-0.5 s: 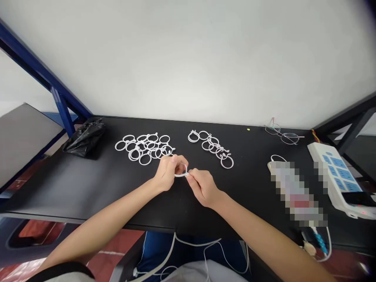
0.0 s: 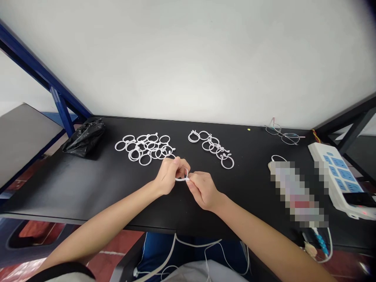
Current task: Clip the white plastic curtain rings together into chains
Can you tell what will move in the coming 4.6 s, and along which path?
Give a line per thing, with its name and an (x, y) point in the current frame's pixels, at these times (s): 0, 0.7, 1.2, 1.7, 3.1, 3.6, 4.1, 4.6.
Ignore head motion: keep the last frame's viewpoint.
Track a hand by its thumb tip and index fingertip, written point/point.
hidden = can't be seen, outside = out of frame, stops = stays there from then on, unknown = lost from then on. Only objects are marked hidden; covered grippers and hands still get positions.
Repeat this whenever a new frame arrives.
white plastic curtain ring: (182, 175) (171, 154) (165, 149) hidden hidden hidden hidden hidden
white plastic curtain ring: (194, 136) (194, 136) (194, 136) (193, 139) (189, 154) (192, 160) (187, 163) (189, 168)
white plastic curtain ring: (194, 138) (194, 138) (194, 138) (193, 142) (195, 149) stops
left hand: (180, 156)/(184, 179) (184, 155)/(178, 155) (176, 150)/(169, 147) (174, 146)/(169, 145) (189, 154)/(194, 156) (191, 160)/(193, 170) (192, 164)/(194, 157) (191, 166)/(186, 174)
right hand: (189, 181)/(194, 193) (196, 163)/(198, 175) (195, 155)/(193, 152) (190, 153)/(188, 147) (195, 162)/(192, 153) (196, 156)/(194, 161) (195, 161)/(190, 162) (194, 163)/(198, 173)

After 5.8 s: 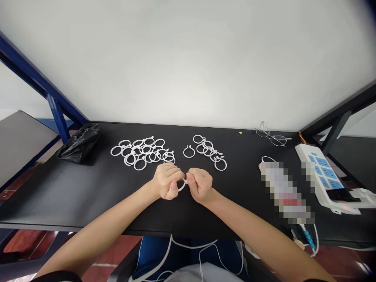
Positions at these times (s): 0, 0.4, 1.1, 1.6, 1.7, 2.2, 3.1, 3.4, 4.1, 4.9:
white plastic curtain ring: (180, 183) (163, 159) (161, 154) hidden hidden hidden hidden hidden hidden hidden
white plastic curtain ring: (189, 152) (189, 152) (187, 165) (184, 155) (186, 155) (182, 153) (184, 159) (180, 164) stops
left hand: (178, 181)/(181, 185) (161, 156)/(168, 160) (169, 149)/(166, 150) (180, 158)/(185, 153) (182, 162)/(188, 156) (181, 160)/(186, 158) (184, 164)/(187, 160) (185, 166)/(187, 158) (179, 156)/(184, 168) (181, 156)/(184, 166)
right hand: (188, 174)/(191, 186) (188, 163)/(190, 173) (182, 167)/(183, 168) (185, 162)/(182, 164) (186, 163)/(184, 164) (186, 163)/(184, 161) (190, 162)/(189, 164) (190, 165)/(189, 165) (188, 168)/(186, 177) (189, 165)/(190, 175)

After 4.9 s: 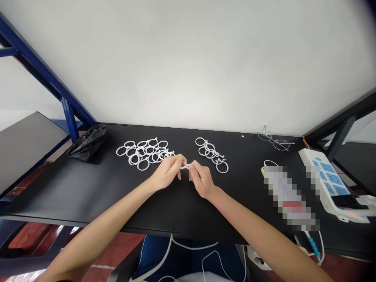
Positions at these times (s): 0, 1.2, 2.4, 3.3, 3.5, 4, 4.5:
white plastic curtain ring: (183, 167) (182, 166) (175, 159) (172, 158) (172, 158) hidden hidden
white plastic curtain ring: (204, 151) (204, 151) (198, 154) (188, 167) (188, 166) (184, 157) (183, 161)
left hand: (183, 157)/(185, 168) (183, 157)/(184, 167) (179, 159)/(180, 154) (170, 151)/(174, 153) (170, 152)/(174, 153) (176, 153)/(179, 151) (187, 167)/(190, 155)
right hand: (190, 167)/(191, 176) (190, 168)/(188, 176) (186, 167)/(184, 161) (186, 171)/(182, 170) (185, 169)/(181, 168) (188, 166)/(184, 164) (186, 170)/(181, 170)

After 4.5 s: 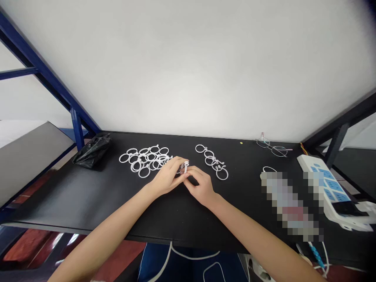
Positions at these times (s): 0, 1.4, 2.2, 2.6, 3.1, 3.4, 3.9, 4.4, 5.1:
white plastic curtain ring: (183, 168) (178, 169) (179, 170) (179, 170) (178, 168) (169, 161) (166, 158) hidden hidden
left hand: (187, 173)/(189, 162) (183, 164)/(184, 168) (182, 162)/(185, 170) (182, 163)/(185, 172) (181, 161)/(184, 170) (180, 161)/(175, 160) (175, 162)/(171, 157) (172, 159)/(170, 156) (172, 159)/(169, 156)
right hand: (185, 176)/(181, 177) (189, 173)/(188, 178) (188, 174)/(187, 181) (188, 176)/(183, 181) (187, 174)/(185, 182) (188, 173)/(199, 186) (193, 167)/(191, 167) (265, 189)/(286, 183) (272, 196)/(292, 191)

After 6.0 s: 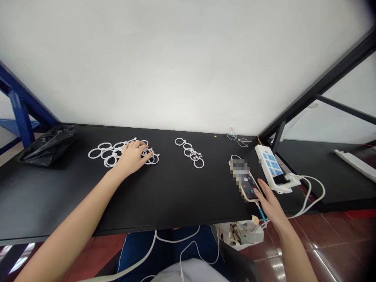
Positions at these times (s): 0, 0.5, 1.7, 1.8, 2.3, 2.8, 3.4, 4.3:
white plastic curtain ring: (180, 142) (180, 142) (180, 142) (180, 142) (180, 141) (172, 155) (169, 155) (160, 157)
left hand: (152, 152)/(149, 149) (151, 152)/(148, 150) (151, 151)/(148, 148) (150, 151)/(148, 148) (147, 148)/(149, 146) (149, 150)/(151, 147) (167, 163)/(171, 151) (155, 148)/(167, 154)

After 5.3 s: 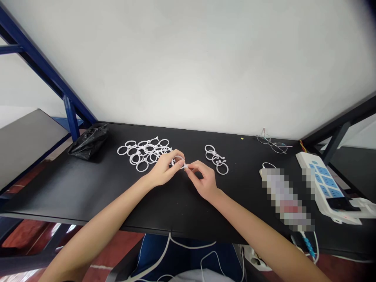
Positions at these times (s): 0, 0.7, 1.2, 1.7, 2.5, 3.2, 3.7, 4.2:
small bunch of white curtain rings: (216, 159) (216, 159) (216, 159) (216, 159) (216, 159) (216, 159) (206, 160) (206, 160)
left hand: (184, 160)/(184, 162) (181, 156)/(184, 165) (182, 156)/(186, 167) (185, 160)/(186, 164) (187, 168)/(183, 161) stops
right hand: (188, 169)/(185, 169) (188, 171)/(191, 180) (188, 173)/(191, 181) (189, 170)/(193, 179) (192, 164)/(190, 168) (190, 166)/(191, 161) (192, 166)/(187, 166) (198, 161)/(194, 161)

